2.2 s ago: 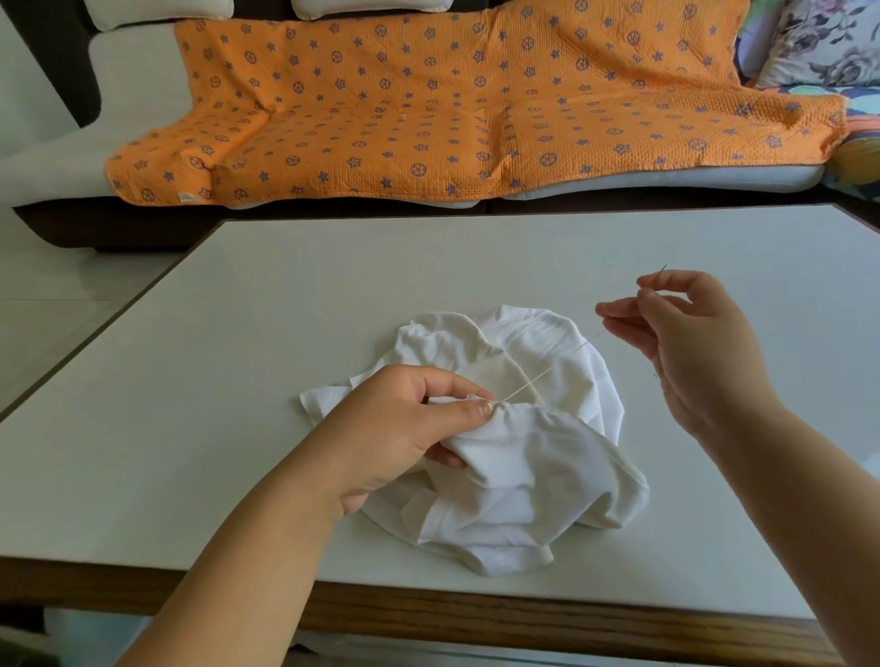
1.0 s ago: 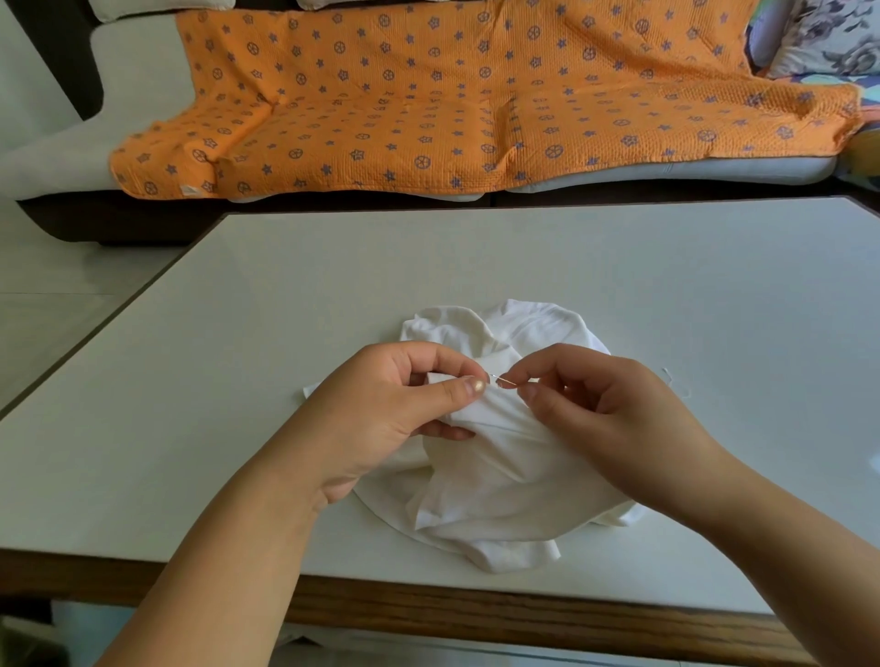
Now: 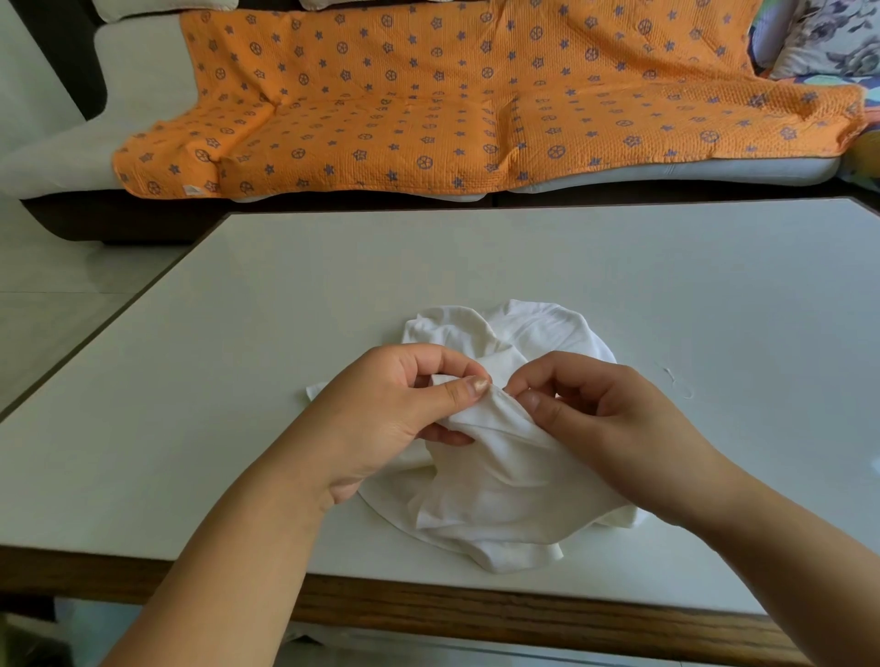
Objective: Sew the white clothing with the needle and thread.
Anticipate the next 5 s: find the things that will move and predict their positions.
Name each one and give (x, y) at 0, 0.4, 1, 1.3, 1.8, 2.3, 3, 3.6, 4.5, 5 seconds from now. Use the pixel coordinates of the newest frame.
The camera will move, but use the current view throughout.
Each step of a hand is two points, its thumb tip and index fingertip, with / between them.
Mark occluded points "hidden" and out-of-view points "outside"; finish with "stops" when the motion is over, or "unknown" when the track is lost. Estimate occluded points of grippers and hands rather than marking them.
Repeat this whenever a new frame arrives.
sewing needle with white thread: (510, 395) (508, 386) (498, 386) (578, 325) (683, 288) (522, 370) (554, 344) (555, 342) (552, 346) (520, 376)
left hand: (490, 389)/(498, 391) (496, 395)/(500, 395) (512, 407)/(505, 406) (504, 387)/(495, 394) (489, 385)/(487, 385) (497, 383)/(498, 383) (472, 388)/(481, 375) (472, 358)/(481, 369) (484, 362)/(492, 364) (483, 362)/(491, 361)
right hand: (516, 396)/(502, 406) (509, 392)/(499, 403) (507, 399)/(502, 405) (584, 321)/(576, 330) (656, 302)/(652, 299) (529, 369)/(527, 382) (562, 343)/(564, 360) (562, 340)/(563, 355) (560, 344)/(557, 354) (524, 390)/(514, 396)

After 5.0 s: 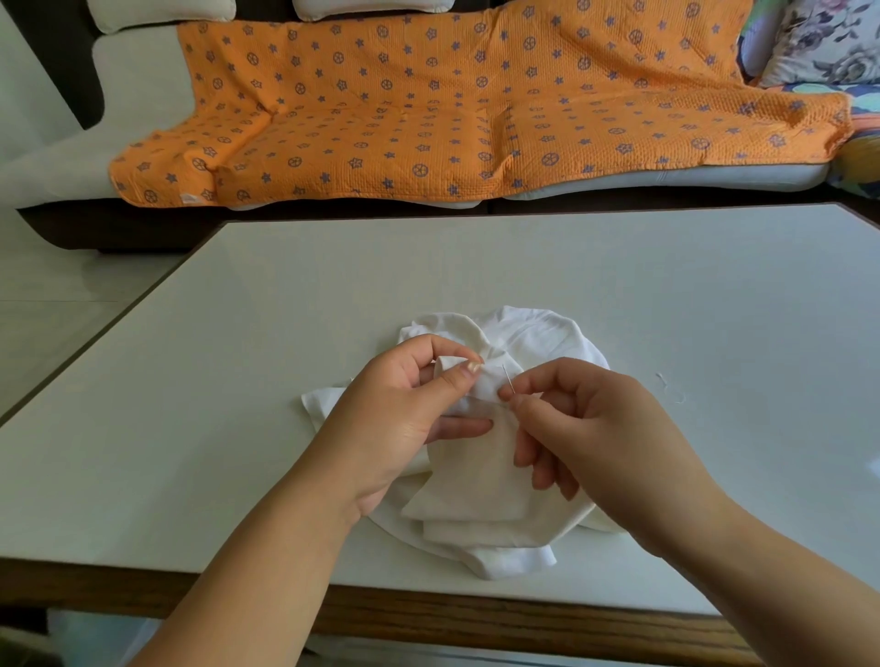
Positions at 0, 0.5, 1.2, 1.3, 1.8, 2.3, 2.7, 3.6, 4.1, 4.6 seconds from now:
white garment: (498, 446) (497, 447) (487, 452) (482, 458) (486, 464) (505, 445) (504, 444) (494, 442) stops
sewing needle with white thread: (510, 382) (505, 388) (508, 375) (514, 370) (532, 362) (646, 289) (634, 285) (541, 346) (506, 396) (503, 398)
left hand: (475, 369)/(483, 367) (471, 368)/(482, 368) (494, 385)/(505, 383) (494, 386)/(508, 386) (492, 399)/(510, 402) (488, 393)/(505, 398) (484, 388)/(501, 393) (474, 372)/(488, 372) (471, 376)/(486, 376) (467, 375)/(481, 376)
right hand: (514, 396)/(504, 402) (520, 407)/(496, 402) (517, 387)/(508, 397) (517, 384)/(514, 390) (528, 362)/(517, 374) (629, 304)/(617, 300) (625, 301)/(609, 301) (536, 362)/(526, 375) (521, 401)/(501, 406) (520, 404)/(500, 410)

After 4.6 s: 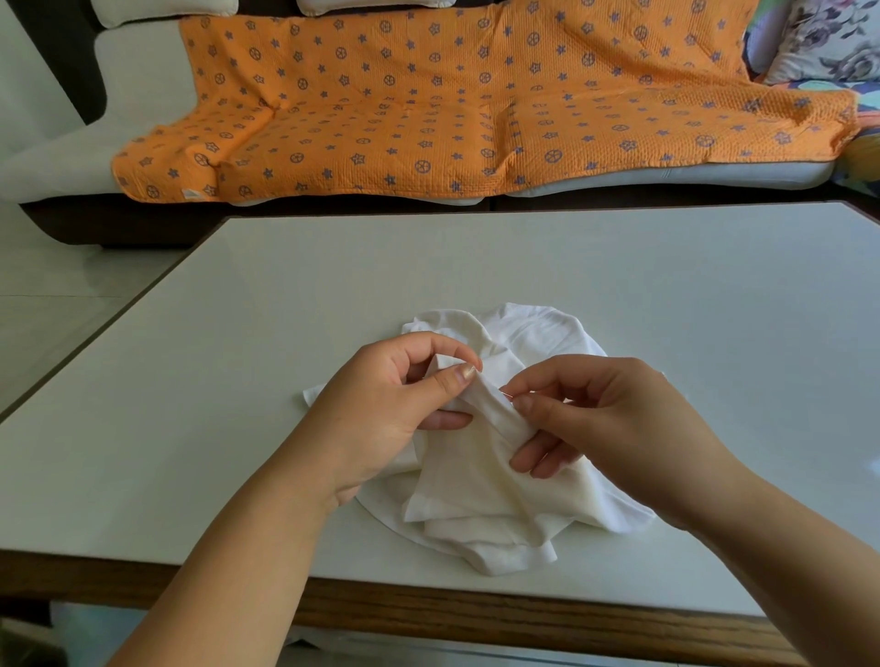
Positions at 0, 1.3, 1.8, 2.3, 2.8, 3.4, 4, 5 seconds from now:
white garment: (498, 440) (490, 446) (490, 444) (500, 438) (499, 439) (473, 447) (480, 446) (469, 473)
sewing needle with white thread: (506, 395) (489, 400) (491, 391) (606, 312) (679, 312) (491, 389) (484, 392) (522, 369)
left hand: (470, 372)/(484, 372) (491, 405)/(503, 397) (490, 395)/(496, 390) (464, 371)/(473, 373) (461, 370)/(469, 370) (470, 371)/(478, 370) (473, 379)/(480, 375) (492, 402)/(505, 395)
right hand: (523, 401)/(503, 407) (490, 410)/(487, 401) (504, 389)/(501, 395) (603, 312)/(604, 311) (656, 319)/(652, 314) (491, 391)/(487, 412) (488, 400)/(484, 414) (510, 372)/(499, 389)

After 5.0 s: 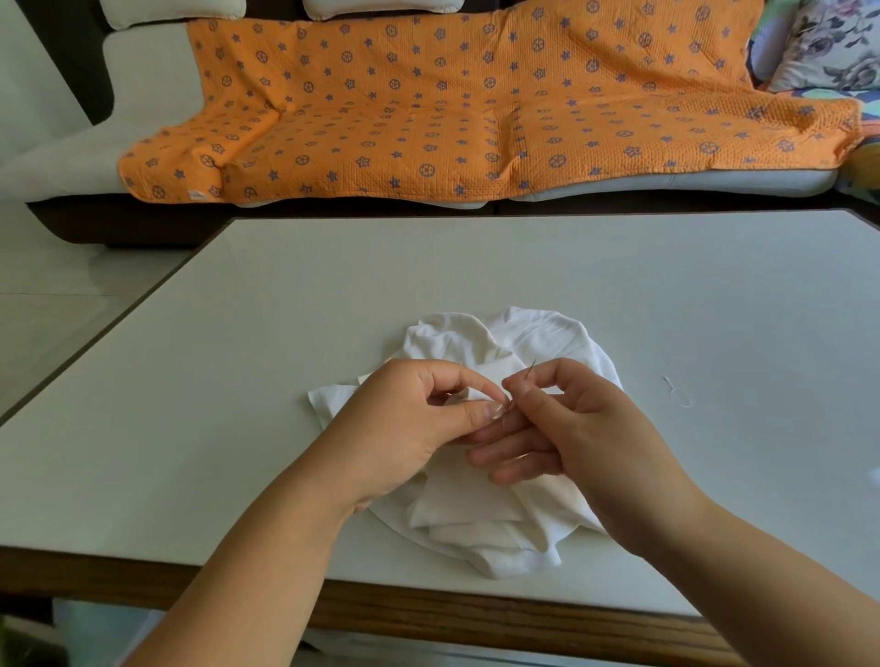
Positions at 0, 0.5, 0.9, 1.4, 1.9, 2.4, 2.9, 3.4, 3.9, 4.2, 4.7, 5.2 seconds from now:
white garment: (474, 476) (502, 441) (504, 440) (502, 440) (504, 443) (504, 442) (504, 446) (505, 451) (505, 443) stops
sewing needle with white thread: (528, 373) (607, 324) (636, 320) (565, 322) (504, 393) (502, 394) (498, 397) (494, 399) (596, 321) (646, 305) (533, 361) (552, 322)
left hand: (499, 406)/(511, 399) (482, 397)/(496, 393) (476, 397)/(494, 393) (481, 392)/(497, 386) (486, 393)/(500, 384) (486, 393)/(500, 384) (491, 401)/(496, 391) (497, 407)/(501, 398) (485, 390)/(492, 385) (478, 385)/(488, 382) (484, 380)/(494, 377) (499, 368)/(517, 363)
right hand: (517, 376)/(505, 393) (591, 328)/(588, 329) (627, 315)/(621, 310) (568, 336)/(551, 334) (512, 394)/(494, 399) (511, 397)/(493, 401) (507, 406)/(488, 409) (496, 414)/(495, 408) (585, 324)/(589, 322) (631, 309)/(633, 305) (540, 358)/(539, 367) (568, 336)/(569, 333)

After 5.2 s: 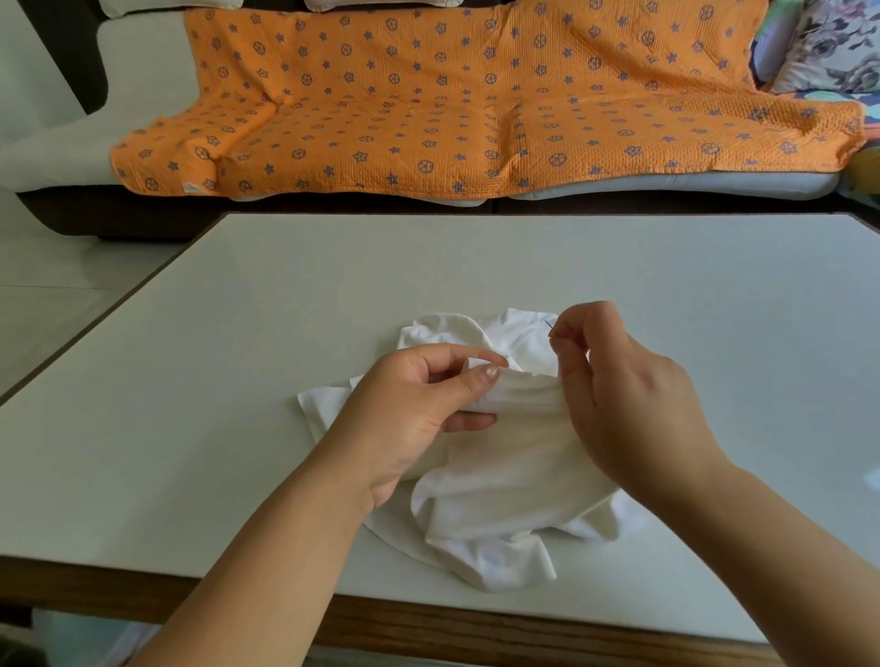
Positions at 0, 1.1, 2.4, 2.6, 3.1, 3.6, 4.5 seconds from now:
sewing needle with white thread: (551, 327) (564, 359) (524, 386) (525, 369) (574, 344) (647, 297) (529, 359)
left hand: (495, 374)/(514, 370) (500, 367)/(513, 361) (518, 385)/(527, 381) (516, 387)/(530, 383) (503, 386)/(517, 387) (502, 395)/(517, 387) (489, 386)/(512, 385)
right hand: (567, 342)/(569, 340) (554, 373)/(551, 384) (526, 388)/(520, 401) (528, 385)/(521, 372) (578, 337)/(571, 350) (628, 300)/(633, 293) (532, 369)/(521, 371)

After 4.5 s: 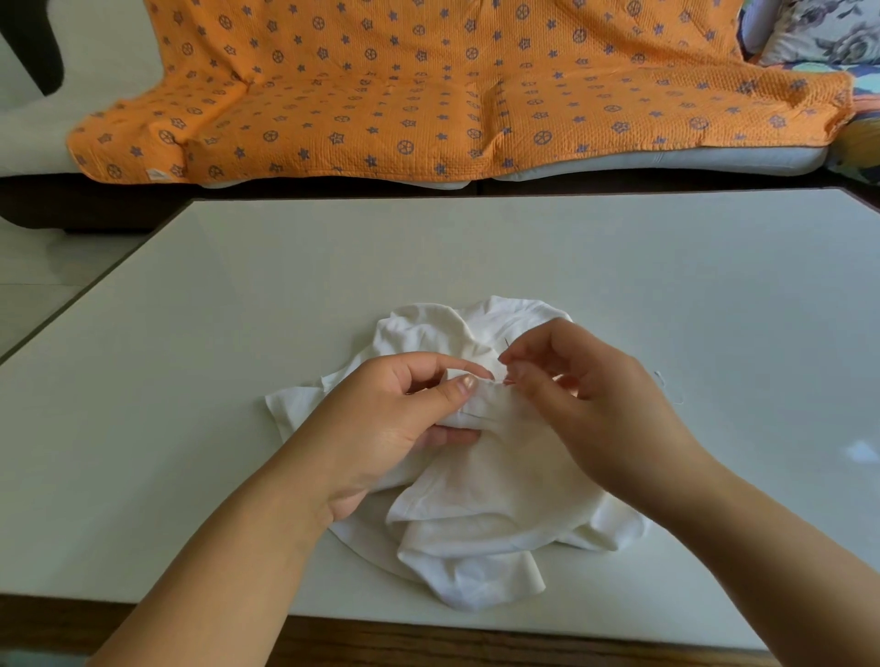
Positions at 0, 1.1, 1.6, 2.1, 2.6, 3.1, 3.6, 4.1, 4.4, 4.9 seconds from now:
white garment: (495, 451) (483, 452) (483, 458) (484, 454) (486, 450) (485, 450) (479, 450) (458, 453) (460, 453) (450, 463)
sewing needle with white thread: (510, 355) (490, 387) (493, 388) (474, 391) (567, 315) (635, 295) (524, 347) (466, 382) (469, 383) (482, 365)
left hand: (467, 385)/(492, 382) (462, 381)/(474, 376) (486, 400)/(491, 392) (491, 407)/(491, 402) (476, 385)/(484, 384) (457, 375)/(471, 375) (453, 370)/(475, 368) (452, 373)/(460, 367) (457, 377)/(466, 372) (466, 386)/(479, 375)
right hand: (514, 365)/(501, 369) (497, 389)/(482, 396) (499, 390)/(483, 371) (481, 394)/(475, 400) (564, 313)/(561, 318) (614, 306)/(612, 300) (520, 348)/(511, 359) (470, 397)/(459, 412) (478, 401)/(463, 412) (485, 383)/(478, 399)

